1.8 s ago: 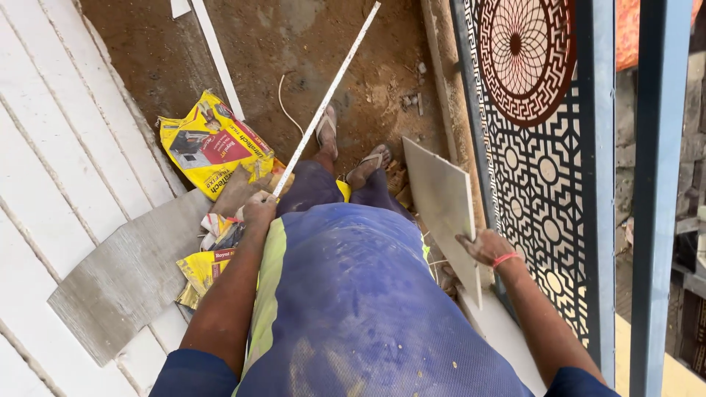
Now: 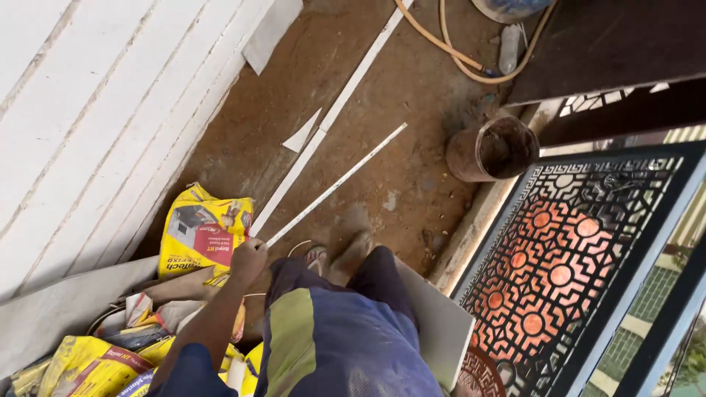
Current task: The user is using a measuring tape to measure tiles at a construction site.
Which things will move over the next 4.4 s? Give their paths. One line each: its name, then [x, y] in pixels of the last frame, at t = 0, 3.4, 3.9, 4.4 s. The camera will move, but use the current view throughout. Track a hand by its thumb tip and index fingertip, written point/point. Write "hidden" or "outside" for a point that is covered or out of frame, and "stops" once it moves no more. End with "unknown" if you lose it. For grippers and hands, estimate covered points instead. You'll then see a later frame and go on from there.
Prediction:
metal measuring tape: [334, 185] [301, 192] [320, 149] [325, 162]
left hand: [263, 247]/[262, 248] [345, 259]/[345, 259] [350, 235]/[347, 235] [363, 242]/[362, 245]

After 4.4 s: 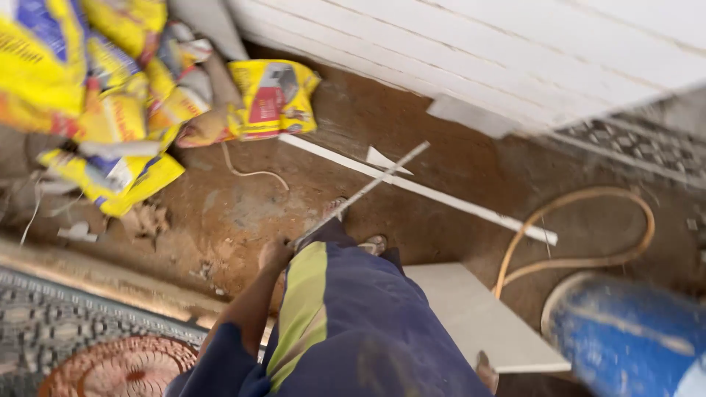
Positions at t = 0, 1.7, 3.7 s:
metal measuring tape: [361, 193] hidden outside
large off-white rectangular tile: hidden [481, 328] [617, 296]

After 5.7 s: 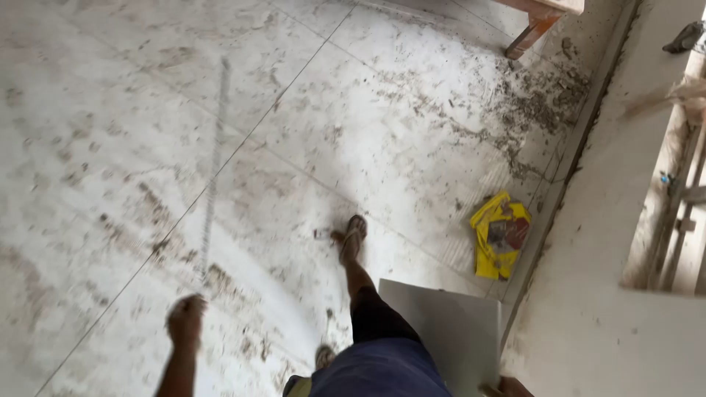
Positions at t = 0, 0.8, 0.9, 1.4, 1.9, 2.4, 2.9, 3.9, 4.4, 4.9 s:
metal measuring tape: [214, 176] [251, 72] [245, 32] outside outside outside outside outside outside outside
large off-white rectangular tile: [447, 334] [453, 70] [456, 31] outside outside outside outside outside outside outside
left hand: [196, 296]/[201, 297] [264, 126]/[271, 139] [254, 92]/[259, 99] outside outside outside outside outside outside outside
right hand: [486, 395]/[492, 388] [476, 32]/[498, 46] outside/[484, 1] outside outside outside outside outside outside outside

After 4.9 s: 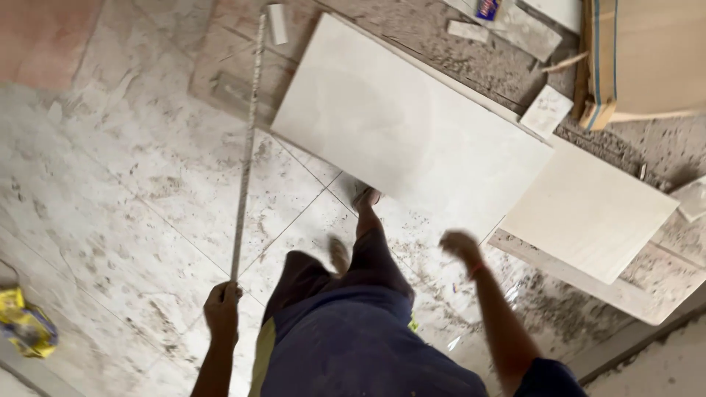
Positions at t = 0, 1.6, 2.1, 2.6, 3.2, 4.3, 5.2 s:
metal measuring tape: [247, 152] hidden hidden [280, 236] [342, 160] [366, 126] [363, 127]
large off-white rectangular tile: [406, 130] [406, 130] [390, 112] [384, 115] stops
right hand: [443, 239]/[442, 233] [345, 175]/[334, 147] [270, 118]/[262, 99] [327, 191]/[321, 193] [422, 223]/[424, 216] [462, 183]/[459, 172] [457, 179]/[456, 180]

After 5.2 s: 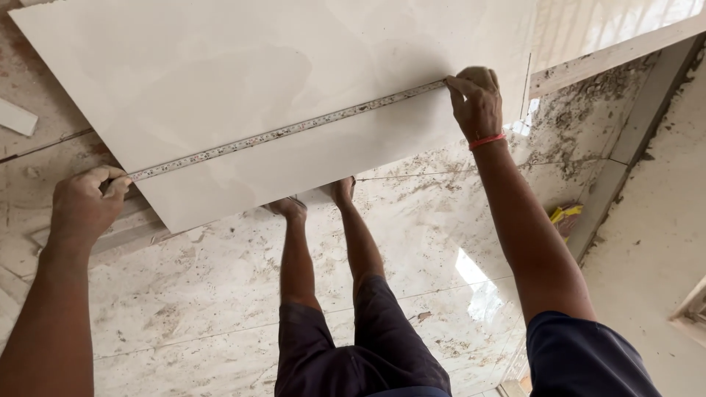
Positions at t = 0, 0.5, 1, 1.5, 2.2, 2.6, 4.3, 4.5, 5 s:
metal measuring tape: [285, 131] [295, 129] [287, 120] [299, 146] [307, 157] [311, 162] [275, 121] [303, 159] [322, 278]
left hand: [127, 179]/[121, 180] [129, 179]/[127, 177] [119, 169]/[115, 171] [133, 195]/[132, 201] [144, 219]/[142, 222] [151, 223]/[148, 228] [120, 181]/[115, 180] [133, 202]/[130, 206] [183, 318]/[182, 313]
right hand: [451, 80]/[450, 83] [457, 84]/[452, 89] [457, 74]/[450, 77] [456, 92]/[451, 96] [455, 102]/[451, 111] [455, 112]/[451, 121] unknown

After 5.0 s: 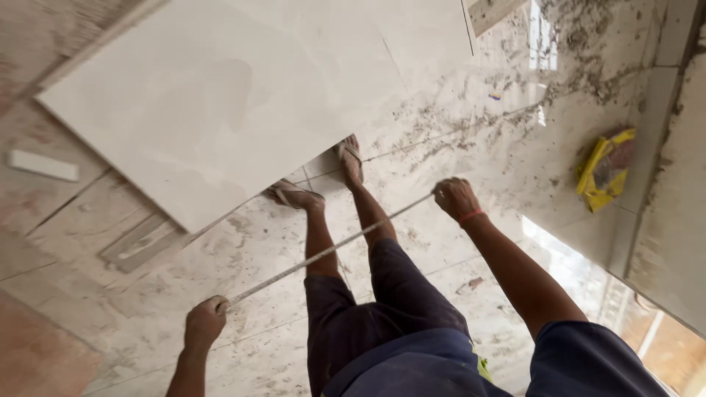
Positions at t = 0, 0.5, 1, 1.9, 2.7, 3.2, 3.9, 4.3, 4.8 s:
metal measuring tape: [329, 251] [357, 283] [373, 299] [419, 339] [545, 229] [610, 242] [625, 302] [621, 324] [648, 358]
left hand: [224, 302]/[224, 299] [244, 349]/[243, 348] [266, 392]/[265, 387] outside [495, 358]/[470, 349] [597, 296]/[563, 284] [593, 354]/[573, 336] [581, 360]/[572, 348] [606, 386]/[597, 376]
right hand: [437, 190]/[436, 194] [481, 210]/[476, 209] [505, 188]/[497, 186] [560, 156]/[562, 159] [686, 18]/[687, 22] [662, 166]/[676, 173] [696, 236]/[705, 241] [691, 271]/outside outside

